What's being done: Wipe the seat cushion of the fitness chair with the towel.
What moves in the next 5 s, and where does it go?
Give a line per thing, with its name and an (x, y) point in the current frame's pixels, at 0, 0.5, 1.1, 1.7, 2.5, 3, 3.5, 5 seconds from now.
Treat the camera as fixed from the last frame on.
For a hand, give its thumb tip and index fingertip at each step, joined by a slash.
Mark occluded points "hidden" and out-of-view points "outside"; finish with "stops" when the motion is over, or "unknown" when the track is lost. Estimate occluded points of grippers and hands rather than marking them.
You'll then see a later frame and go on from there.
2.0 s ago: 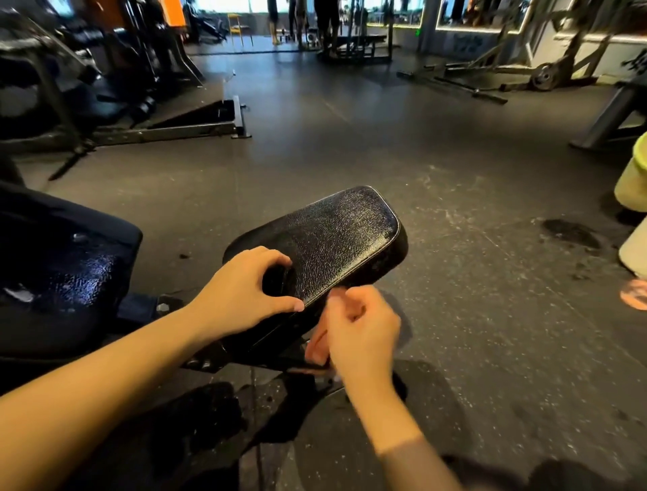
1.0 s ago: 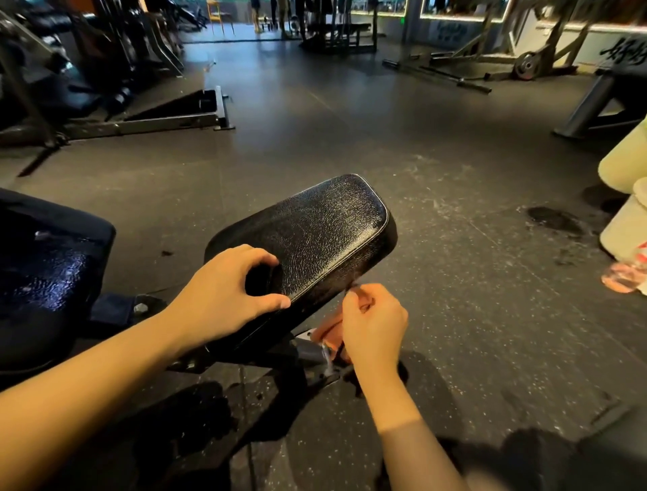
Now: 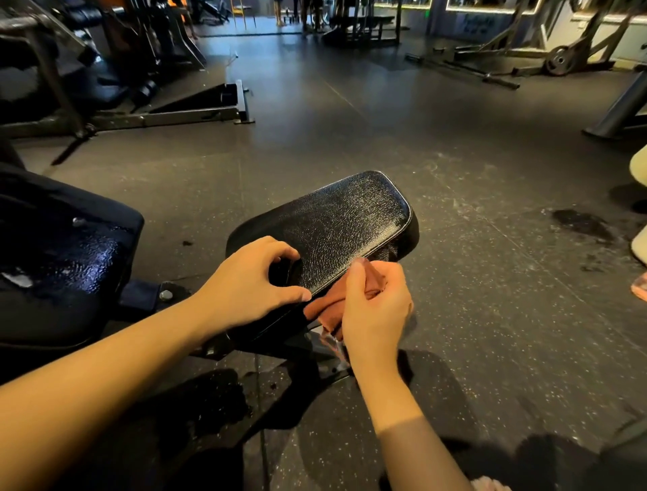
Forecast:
reddish-orange towel: (337, 302) (304, 340) (298, 361) (277, 365) (243, 401) (270, 356) (430, 254) (327, 296)
left hand: (310, 292)/(301, 253) (311, 291)/(301, 253) (309, 294)/(301, 255) (284, 308)/(282, 258) (283, 308)/(277, 260) stops
right hand: (358, 262)/(357, 276) (326, 300)/(325, 313) (317, 313)/(318, 328) (297, 313)/(297, 330) (262, 344)/(263, 362) (293, 313)/(291, 324) (449, 241)/(453, 246) (315, 298)/(320, 305)

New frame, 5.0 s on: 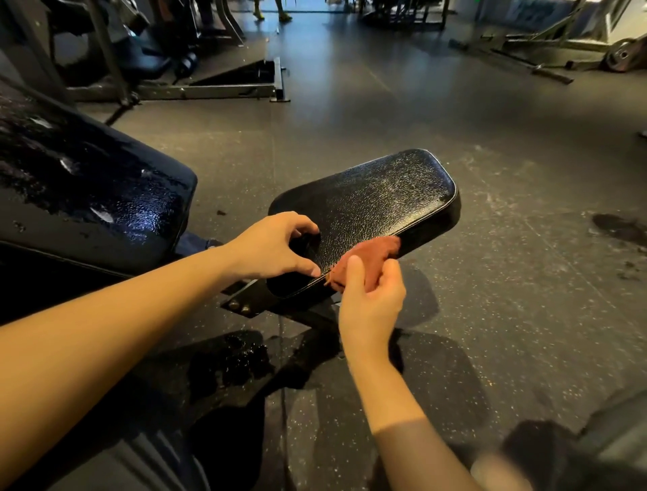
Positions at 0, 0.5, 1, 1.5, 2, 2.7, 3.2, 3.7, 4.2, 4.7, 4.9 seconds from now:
reddish-orange towel: (367, 260) (358, 281) (398, 252) (440, 229) (419, 236) (431, 216) (495, 201) (503, 211) (449, 168) (467, 189) (440, 172)
left hand: (320, 269)/(320, 228) (351, 260)/(346, 219) (367, 253)/(365, 214) (369, 253)/(367, 216) (365, 253)/(366, 216) (362, 254)/(364, 214) (405, 235)/(394, 198) (467, 211)/(435, 178) (459, 210)/(435, 175) (458, 206)/(435, 176) (459, 203)/(437, 172)
right hand: (356, 260)/(359, 268) (359, 280)/(368, 284) (399, 249)/(408, 257) (434, 230)/(443, 234) (416, 237)/(427, 238) (430, 223)/(438, 221) (503, 212)/(523, 209) (495, 197)/(486, 188) (451, 155)/(443, 150) (466, 180)/(457, 181) (445, 154)/(432, 154)

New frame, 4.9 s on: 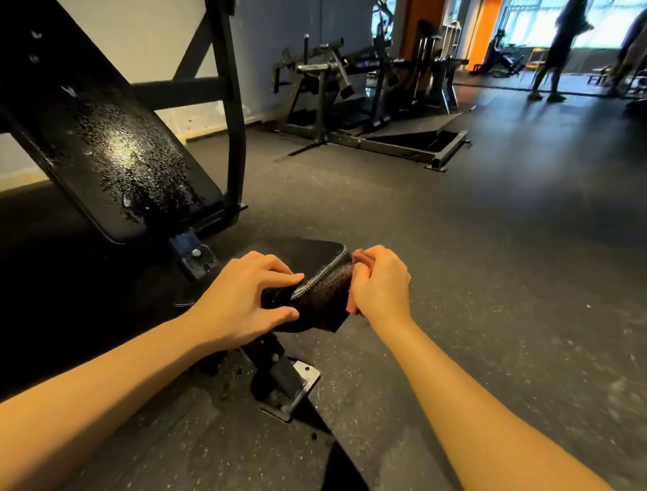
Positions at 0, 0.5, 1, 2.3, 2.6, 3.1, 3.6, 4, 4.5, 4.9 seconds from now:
reddish-orange towel: (356, 278) (317, 293) (345, 270) (390, 263) (360, 268) (321, 282) (356, 254) (350, 276) (297, 313) (380, 257)
left hand: (300, 310)/(307, 270) (299, 311)/(308, 271) (301, 311)/(308, 271) (300, 312)/(306, 271) (300, 312)/(306, 272) (300, 312)/(305, 274) (297, 311)/(301, 270) (292, 314)/(299, 273) (275, 306)/(297, 279) (328, 262)/(321, 251)
right hand: (367, 263)/(359, 257) (323, 297)/(313, 295) (357, 269)/(346, 264) (402, 248)/(403, 247) (365, 272)/(366, 265) (312, 294)/(322, 294) (360, 260)/(365, 264) (347, 285)/(353, 290) (297, 328)/(298, 324) (385, 262)/(394, 244)

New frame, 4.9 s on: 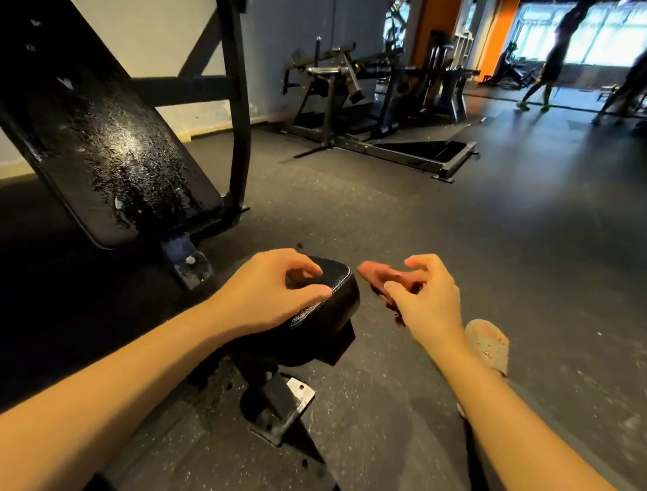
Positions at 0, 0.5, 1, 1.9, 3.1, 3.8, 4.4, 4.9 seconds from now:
reddish-orange towel: (387, 281) (367, 278) (357, 283) (311, 271) (300, 263) (329, 283) (355, 276) (303, 261)
left hand: (332, 289)/(323, 273) (361, 276)/(340, 258) (358, 271)/(336, 260) (353, 273)/(335, 261) (359, 262)/(334, 262) (359, 264)/(334, 261) (356, 267)/(334, 260) (359, 263)/(335, 259)
right hand: (392, 287)/(403, 268) (364, 264)/(351, 261) (354, 273)/(346, 269) (308, 260)/(303, 263) (299, 256)/(292, 257) (322, 273)/(319, 273) (349, 274)/(351, 276) (302, 257)/(297, 259)

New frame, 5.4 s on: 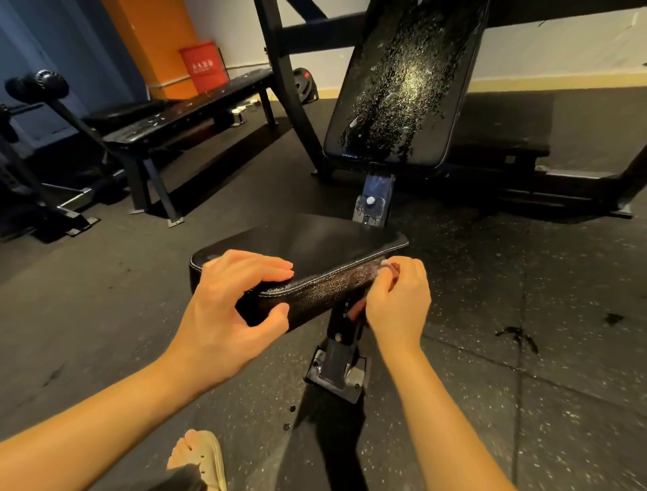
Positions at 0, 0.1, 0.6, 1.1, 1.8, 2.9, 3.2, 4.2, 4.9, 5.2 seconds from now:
reddish-orange towel: (376, 283) (401, 275) (407, 265) (431, 254) (361, 284) (356, 278) (360, 271) (393, 257) (311, 301) (361, 285)
left hand: (287, 303)/(292, 276) (288, 305)/(292, 276) (288, 304)/(293, 276) (286, 306)/(293, 278) (275, 306)/(291, 277) (250, 291)/(290, 271) (251, 294)/(291, 271) (252, 300)/(291, 270) (246, 296)/(287, 272) (241, 287)/(288, 271)
right hand: (389, 267)/(383, 264) (402, 272)/(398, 270) (408, 258)/(402, 256) (441, 245)/(450, 241) (363, 283)/(360, 259) (363, 276)/(367, 269) (366, 273)/(365, 260) (397, 258)/(390, 248) (311, 305)/(299, 290) (363, 283)/(363, 273)

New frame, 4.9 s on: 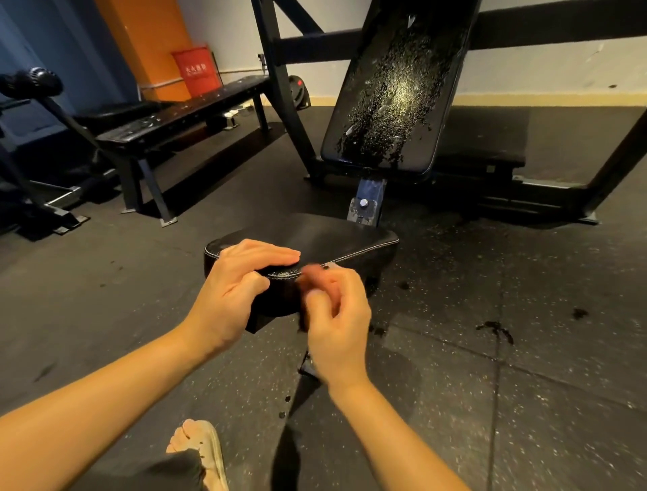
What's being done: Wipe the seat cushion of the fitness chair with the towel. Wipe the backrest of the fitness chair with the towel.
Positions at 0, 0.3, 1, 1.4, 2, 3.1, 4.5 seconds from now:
reddish-orange towel: (317, 284) (359, 273) (334, 266) (285, 293) (238, 357) (263, 124) (349, 143)
left hand: (261, 278)/(296, 259) (258, 270)/(298, 258) (269, 254)/(288, 248) (277, 264)/(291, 249) (275, 266)/(288, 253) (238, 118)/(258, 115) (321, 128)/(340, 109)
right hand: (316, 289)/(307, 274) (361, 271)/(361, 263) (351, 253)/(347, 247) (300, 276)/(299, 277) (255, 350)/(243, 343) (258, 113)/(292, 92) (353, 130)/(361, 129)

